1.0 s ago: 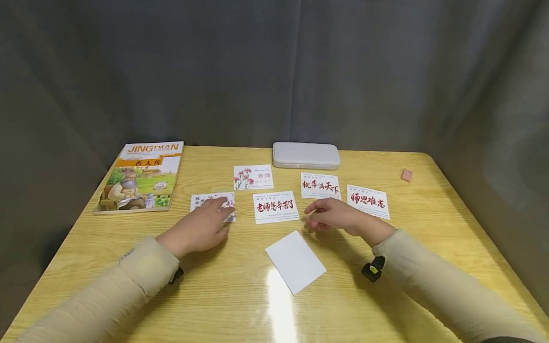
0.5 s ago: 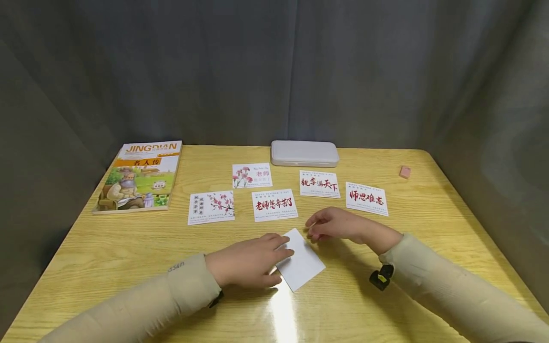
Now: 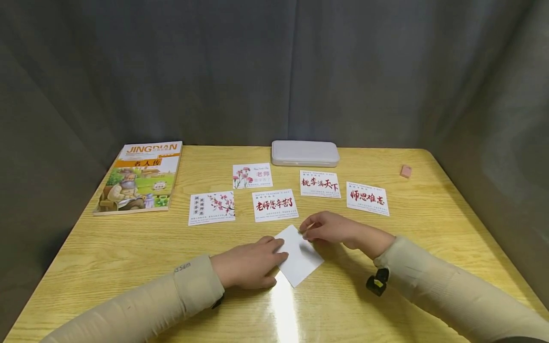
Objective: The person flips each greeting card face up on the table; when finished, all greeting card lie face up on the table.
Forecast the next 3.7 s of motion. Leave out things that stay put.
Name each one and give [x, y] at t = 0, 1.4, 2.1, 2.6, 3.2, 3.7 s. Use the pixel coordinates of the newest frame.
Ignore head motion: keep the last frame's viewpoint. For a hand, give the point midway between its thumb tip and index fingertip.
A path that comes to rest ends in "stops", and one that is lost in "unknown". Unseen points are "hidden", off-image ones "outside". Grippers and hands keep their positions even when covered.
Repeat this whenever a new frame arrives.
white greeting card with red calligraphy: [295, 255] [277, 209] [276, 202] [275, 205] [276, 223] [279, 216]
left hand: [282, 261] [260, 202] [257, 198] [256, 198] [264, 208] [261, 204]
right hand: [302, 231] [296, 201] [295, 200] [294, 205] [291, 199] [299, 205]

